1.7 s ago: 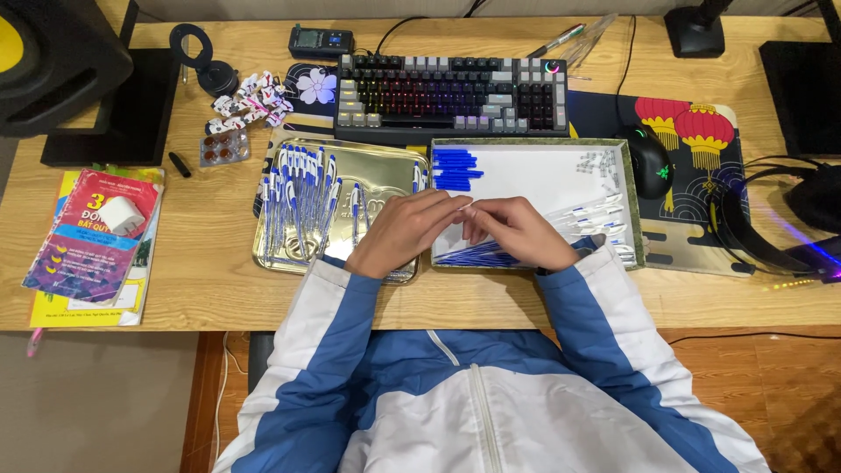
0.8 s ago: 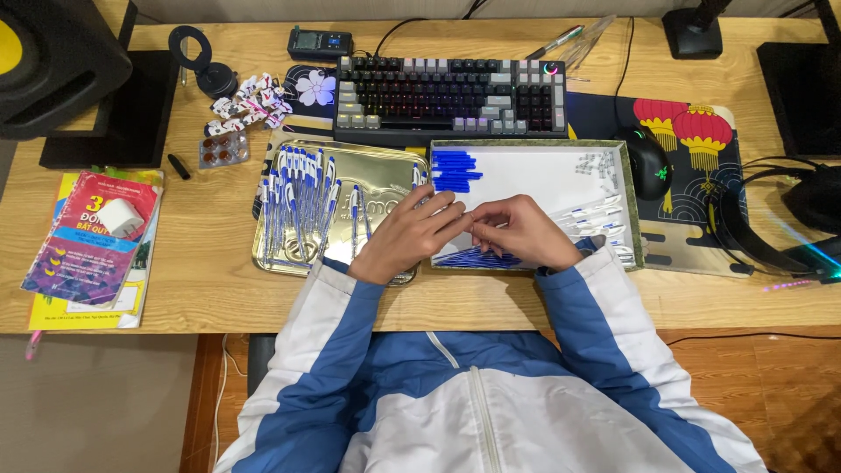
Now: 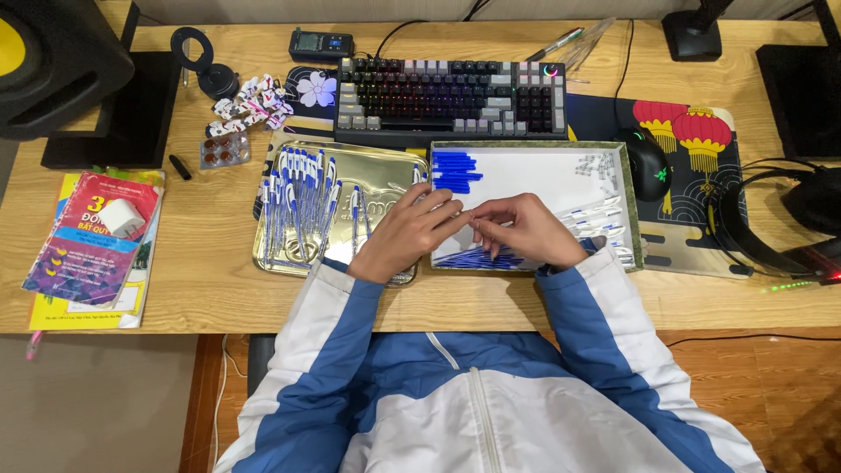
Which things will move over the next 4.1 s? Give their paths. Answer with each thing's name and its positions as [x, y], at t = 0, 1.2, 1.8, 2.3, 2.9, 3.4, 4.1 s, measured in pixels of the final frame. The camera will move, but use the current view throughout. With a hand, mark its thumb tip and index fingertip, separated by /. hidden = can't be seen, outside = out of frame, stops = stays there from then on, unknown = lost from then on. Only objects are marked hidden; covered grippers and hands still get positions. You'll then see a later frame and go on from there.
clear pen barrel with white clip: [463, 217] hidden [462, 216] [482, 204] [506, 203] [559, 228] [558, 222]
left hand: [458, 214]/[460, 220] [457, 212]/[473, 208] [465, 230]/[468, 218] [458, 215]/[463, 211] [460, 215]/[463, 210] [457, 215]/[457, 212] [456, 215]/[453, 213]
right hand: [478, 227]/[464, 225] [589, 156]/[583, 146] [472, 223]/[461, 213] [505, 208]/[499, 197] [528, 201]/[517, 199] [578, 232]/[570, 231] [584, 227]/[573, 221]

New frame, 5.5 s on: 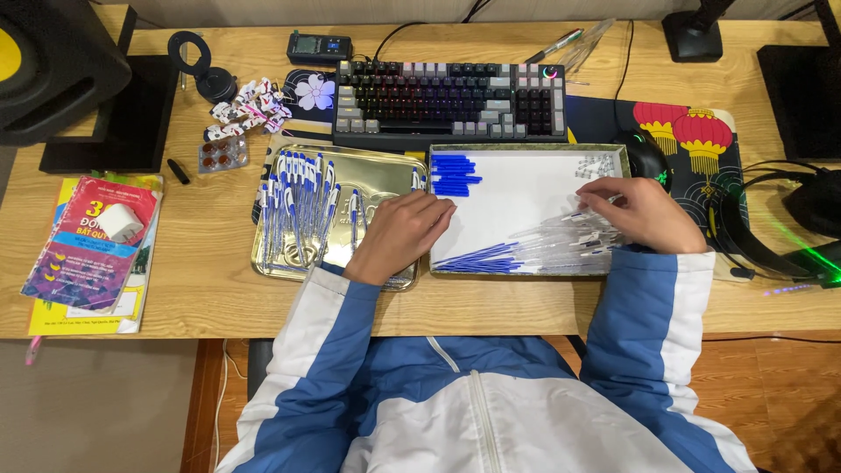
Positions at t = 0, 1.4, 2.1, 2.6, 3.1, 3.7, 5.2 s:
blue and white pen: [415, 183] [408, 188] [439, 198] [447, 200] [449, 201] [450, 206] [456, 211]
left hand: [449, 212]/[445, 213] [412, 194]/[406, 179] [434, 206]/[451, 175] [426, 223]/[456, 176] [423, 222]/[454, 178] [425, 220]/[456, 177] [452, 210]/[465, 191]
right hand: [583, 197]/[578, 196] [512, 198]/[503, 197] [446, 232]/[437, 231] [445, 236]/[442, 238] [440, 239]/[443, 243] [448, 237]/[449, 242] [487, 204]/[473, 221]

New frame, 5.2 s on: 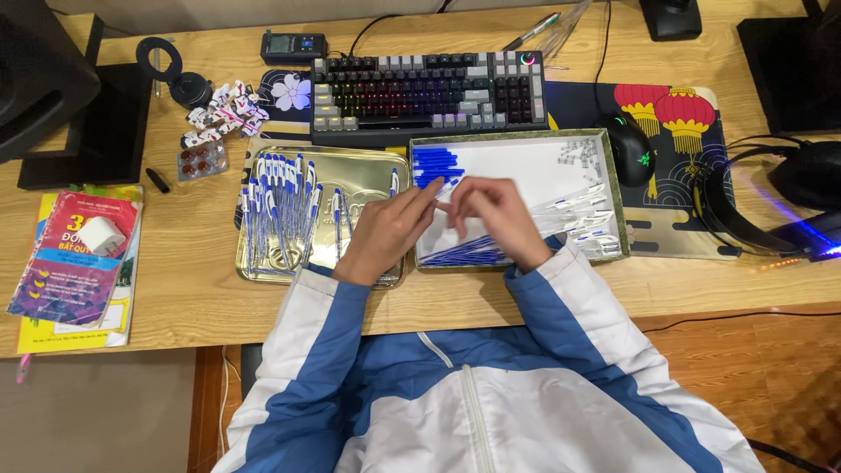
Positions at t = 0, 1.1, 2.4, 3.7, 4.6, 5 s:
blue and white pen: [431, 206] [429, 200] [423, 183] [431, 192] hidden hidden
small blue pen plunger: hidden [462, 187] [452, 203] [448, 194] stops
thin blue ink refill: hidden hidden [465, 154] [470, 172] [461, 229] [450, 250]
left hand: [430, 205]/[443, 186] [426, 204]/[444, 189] [405, 202]/[444, 164] [416, 211]/[454, 179] [413, 205]/[445, 179] [417, 206]/[447, 185]
right hand: [464, 197]/[450, 215] [472, 165]/[476, 214] [467, 200]/[457, 183] [485, 160]/[472, 157] [465, 221]/[460, 223] [452, 247]/[439, 248]

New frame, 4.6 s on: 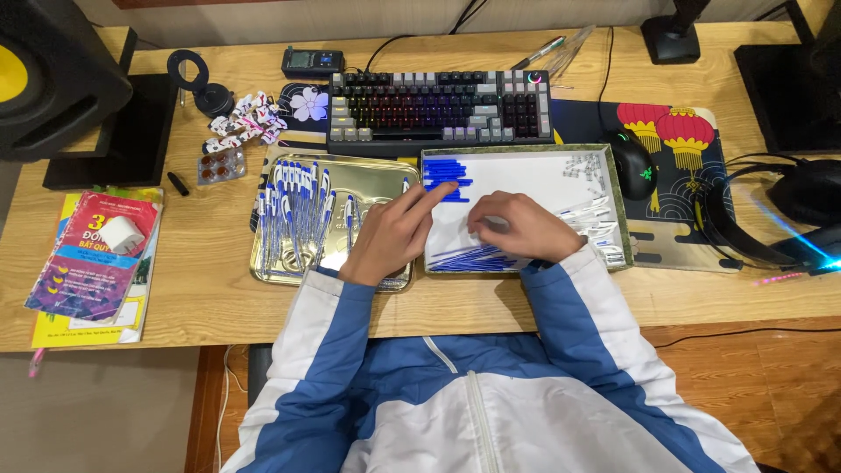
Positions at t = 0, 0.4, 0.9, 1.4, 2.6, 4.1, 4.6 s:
blue and white pen: hidden hidden [447, 201] [453, 213] hidden hidden [569, 223]
thin blue ink refill: [470, 234] [460, 253] hidden hidden hidden hidden hidden
left hand: [426, 209]/[457, 184] [430, 210]/[459, 190] [437, 210]/[460, 187] [445, 218]/[455, 219] [444, 217]/[455, 218] [443, 220]/[454, 214] [439, 223]/[454, 209]
right hand: [474, 226]/[469, 228] [462, 251]/[449, 252] [471, 200]/[460, 179] [466, 223]/[448, 213] [518, 187]/[505, 180] [539, 202]/[530, 196] [594, 211]/[592, 235]

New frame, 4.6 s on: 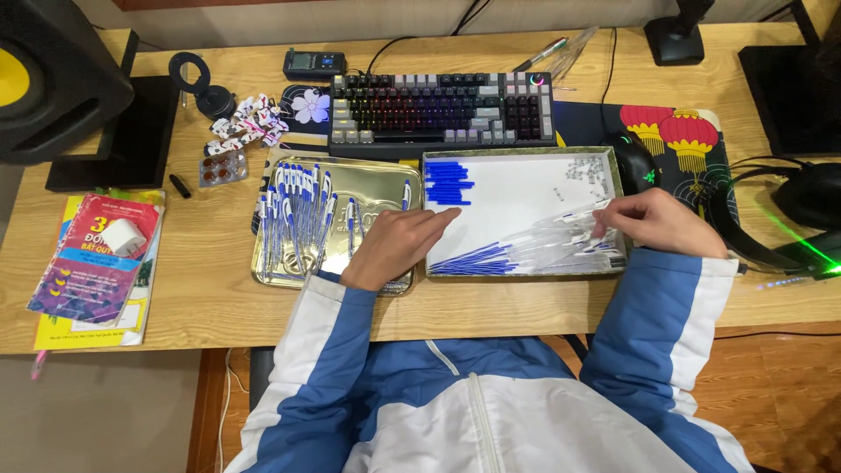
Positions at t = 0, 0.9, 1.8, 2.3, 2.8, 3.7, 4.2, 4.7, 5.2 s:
blue and white pen: hidden hidden hidden hidden hidden [441, 207] [443, 208] [427, 185] [428, 187]
blue and white pen: hidden hidden [358, 239] hidden hidden [343, 218] stops
left hand: [441, 226]/[456, 213] [375, 200]/[353, 168] [363, 213]/[343, 180] [377, 205]/[363, 182] [375, 205]/[373, 198] [432, 201]/[439, 189] [453, 214]/[461, 197] [432, 192]/[445, 164] [432, 197]/[445, 170]
right hand: [597, 215]/[594, 239] [560, 209]/[556, 221] [545, 207]/[534, 199] [541, 212]/[527, 202] [479, 208]/[475, 205] [460, 205]/[451, 201] [461, 197]/[451, 192] [447, 209]/[431, 193] [442, 208]/[427, 208]

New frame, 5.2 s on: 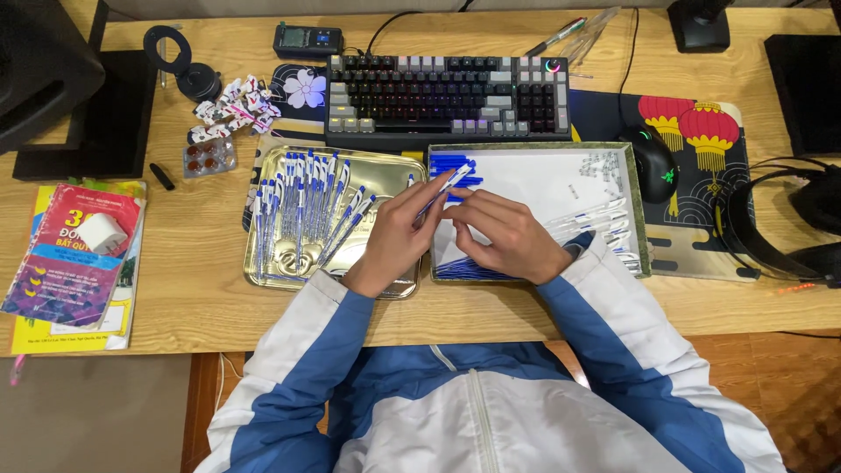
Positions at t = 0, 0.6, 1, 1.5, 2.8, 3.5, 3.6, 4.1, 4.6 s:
left hand: [443, 201]/[458, 174] [436, 204]/[453, 171] [449, 207]/[473, 185] [448, 210]/[469, 188] [421, 201]/[439, 173] [430, 201]/[448, 173] [433, 196]/[456, 175] [428, 205]/[449, 196] [430, 207]/[448, 191]
right hand: [455, 217]/[438, 217] [440, 233]/[433, 231] [495, 167]/[500, 209] [503, 168]/[509, 201] [456, 248]/[443, 237] [462, 231]/[448, 222] [470, 209]/[458, 188] [480, 202]/[467, 188] [479, 202]/[475, 204]

